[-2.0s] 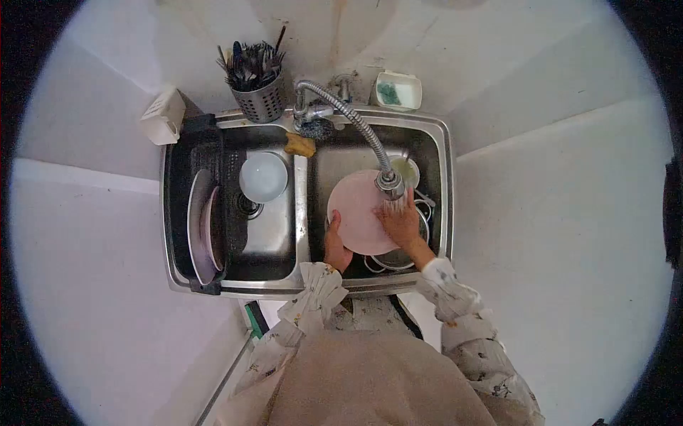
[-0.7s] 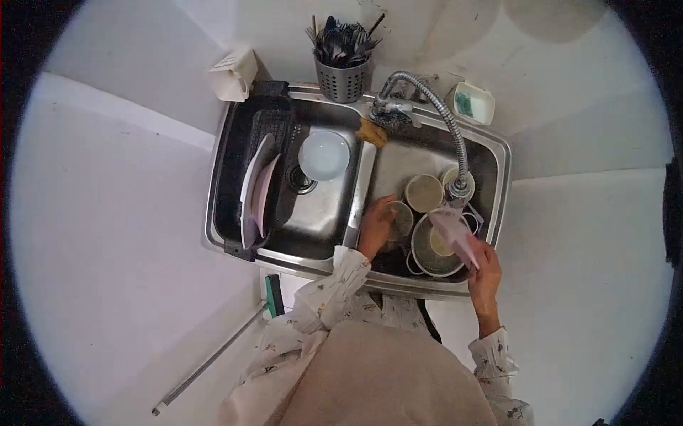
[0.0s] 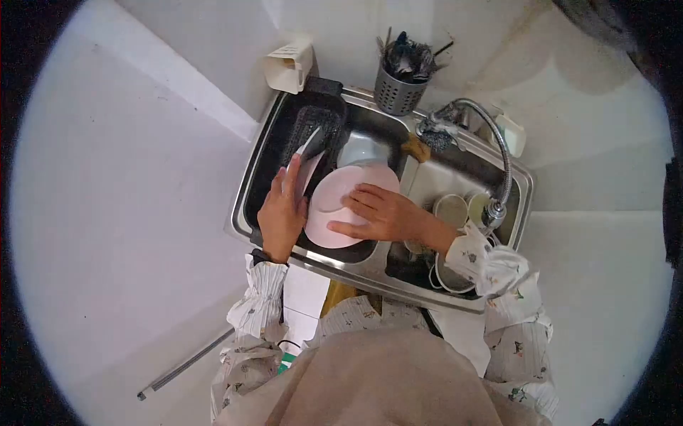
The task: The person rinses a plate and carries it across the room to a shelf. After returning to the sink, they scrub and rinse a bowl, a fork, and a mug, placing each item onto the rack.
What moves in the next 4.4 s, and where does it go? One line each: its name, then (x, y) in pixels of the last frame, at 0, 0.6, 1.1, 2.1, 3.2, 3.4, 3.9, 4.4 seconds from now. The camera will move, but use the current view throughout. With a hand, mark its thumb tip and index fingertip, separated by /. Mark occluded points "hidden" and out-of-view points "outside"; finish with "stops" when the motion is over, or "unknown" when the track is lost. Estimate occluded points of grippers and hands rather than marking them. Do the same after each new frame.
round pink plate: (350, 204) (316, 203) (328, 178) (334, 179) (333, 172) (336, 166) (298, 153) (290, 167)
round pink plate: (311, 170) (296, 185) (318, 165) (327, 175) (322, 173) (322, 168) hidden hidden
white square plate: (301, 160) (291, 170) (306, 152) (312, 155) (288, 160) (276, 162) (275, 159) (328, 155)
left hand: (302, 197)/(294, 155) (290, 213)/(276, 169) (316, 189)/(305, 148) (313, 181)/(306, 153) (277, 190)/(265, 163) (264, 185)/(250, 170) (241, 183)/(239, 174) (267, 198)/(277, 183)
right hand: (361, 223)/(335, 219) (317, 218)/(305, 217) (332, 171)/(326, 159) (344, 180)/(345, 166) (333, 164)/(335, 152) (336, 159)/(335, 146) (295, 191)/(290, 174) (312, 216)/(296, 199)

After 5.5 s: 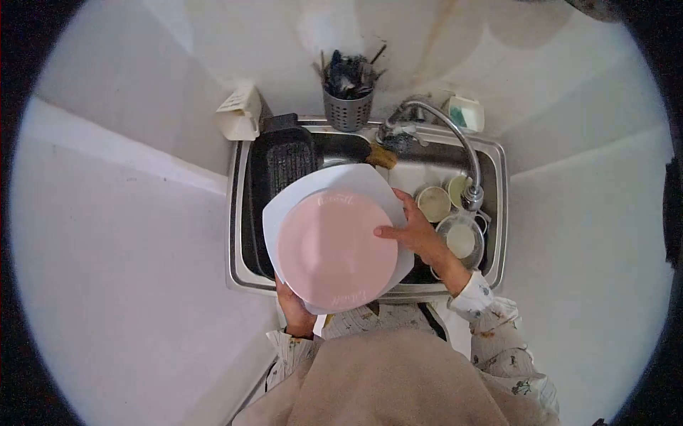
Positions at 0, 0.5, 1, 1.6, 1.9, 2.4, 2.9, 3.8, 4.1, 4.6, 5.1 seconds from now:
round pink plate: (337, 248) (423, 289) (496, 327) (480, 419) outside outside outside hidden outside hidden outside
white square plate: (337, 234) (425, 274) (497, 323) (478, 420) outside outside outside outside outside outside outside
left hand: (291, 271)/(290, 253) (362, 287)/(363, 260) (480, 303)/(472, 290) (499, 407)/(499, 401) outside outside outside outside outside outside outside
right hand: (377, 230)/(394, 188) (449, 292)/(471, 268) (495, 344)/(499, 351) outside outside outside outside unknown

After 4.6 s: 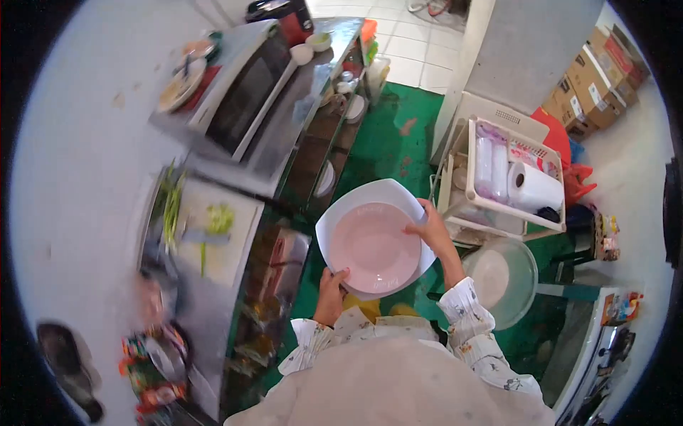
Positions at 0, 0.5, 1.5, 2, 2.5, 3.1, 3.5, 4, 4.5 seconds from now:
round pink plate: (375, 248) (377, 141) (351, 141) (346, 139) (347, 134) (348, 128) (348, 128) hidden hidden
white square plate: (376, 236) (378, 139) (354, 141) (350, 140) (350, 135) (354, 129) (354, 129) hidden hidden
left hand: (346, 270)/(343, 261) (361, 159)/(359, 161) (345, 154)/(344, 157) (341, 156)/(339, 157) (340, 153)/(335, 157) (389, 175)/(388, 176) (362, 215)/(361, 216) (437, 295)/(437, 290) (508, 403)/(508, 399)
right hand: (405, 229)/(417, 200) (393, 135)/(400, 125) (351, 130)/(355, 122) (346, 129)/(348, 117) (350, 124)/(352, 117) (399, 191)/(400, 194) (399, 268)/(402, 266) (402, 421)/(404, 420) outside

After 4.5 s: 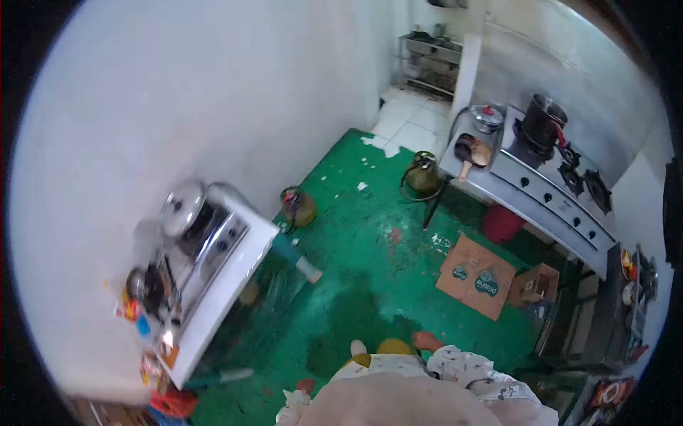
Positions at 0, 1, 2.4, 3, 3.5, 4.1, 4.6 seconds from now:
left hand: (319, 381)/(318, 379) (351, 123)/(347, 130) (420, 34)/(420, 34) (420, 36)/(419, 35) (448, 34)/(449, 38) (444, 33)/(442, 37) (439, 32)/(442, 35)
right hand: (412, 342)/(414, 338) (386, 118)/(386, 122) (450, 40)/(451, 40) (452, 47)/(453, 48) (451, 35)/(451, 37) (459, 33)/(459, 33) (460, 31)/(462, 31)

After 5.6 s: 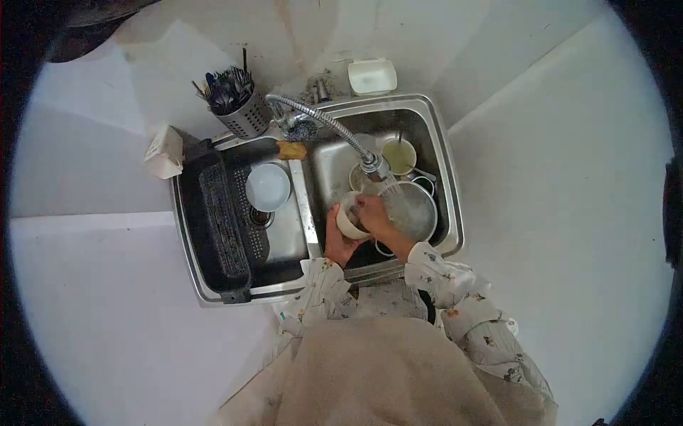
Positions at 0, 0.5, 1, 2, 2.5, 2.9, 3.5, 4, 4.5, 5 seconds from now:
small cream bowl: (354, 215) (353, 212) (354, 214) (353, 205) (348, 207) (355, 212) (347, 197) (343, 209) (338, 206) (342, 201)
green scouring sponge: (355, 214) (352, 203) (351, 215) (350, 204) (350, 199) (358, 195) (362, 202) (361, 204) (399, 203) (361, 77)
left hand: (333, 203)/(355, 198) (330, 202)/(352, 195) (332, 202)/(353, 196) (347, 210)/(354, 195) (348, 206)/(349, 198) (355, 217)/(355, 208) (323, 202)/(341, 193) (322, 204)/(334, 197) (320, 204)/(330, 197) (326, 200)/(335, 196)
right hand: (352, 209)/(351, 201) (355, 201)/(353, 191) (354, 208)/(353, 203) (356, 190)/(351, 196) (359, 203)/(360, 192) (361, 199)/(356, 189) (360, 212)/(367, 198) (370, 206)/(367, 195) (398, 201)/(398, 195) (365, 84)/(367, 74)

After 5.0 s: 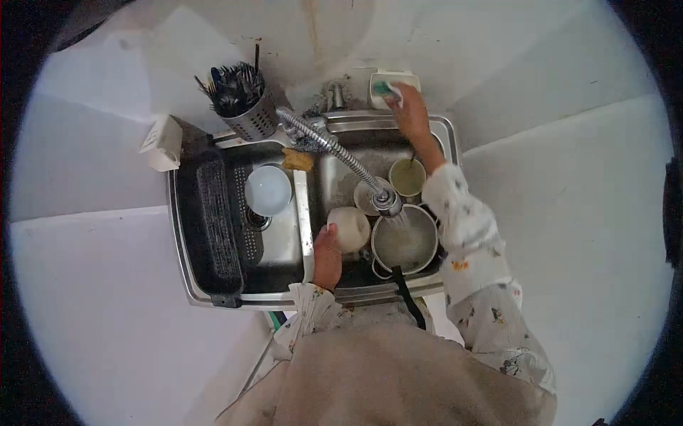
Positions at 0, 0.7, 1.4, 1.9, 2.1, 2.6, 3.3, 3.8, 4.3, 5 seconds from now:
small cream bowl: (348, 229) (396, 233) (387, 228) (385, 229) (386, 221) (397, 229) (384, 225) (382, 224) (363, 226) (263, 229)
left hand: (330, 223)/(340, 218) (396, 208)/(398, 203) (376, 212)/(378, 205) (375, 209)/(376, 206) (364, 199)/(376, 199) (397, 211)/(399, 199) (376, 206)/(373, 200) (373, 203)/(374, 199) (332, 209)/(359, 211) (264, 254)/(268, 248)
right hand: (390, 99)/(393, 89) (407, 213)/(404, 206) (391, 221)/(391, 212) (379, 220)/(382, 210) (376, 244)/(378, 233) (400, 212)/(395, 207) (386, 222)/(386, 215) (378, 223)/(383, 217) (356, 238)/(366, 226) (264, 229)/(269, 211)

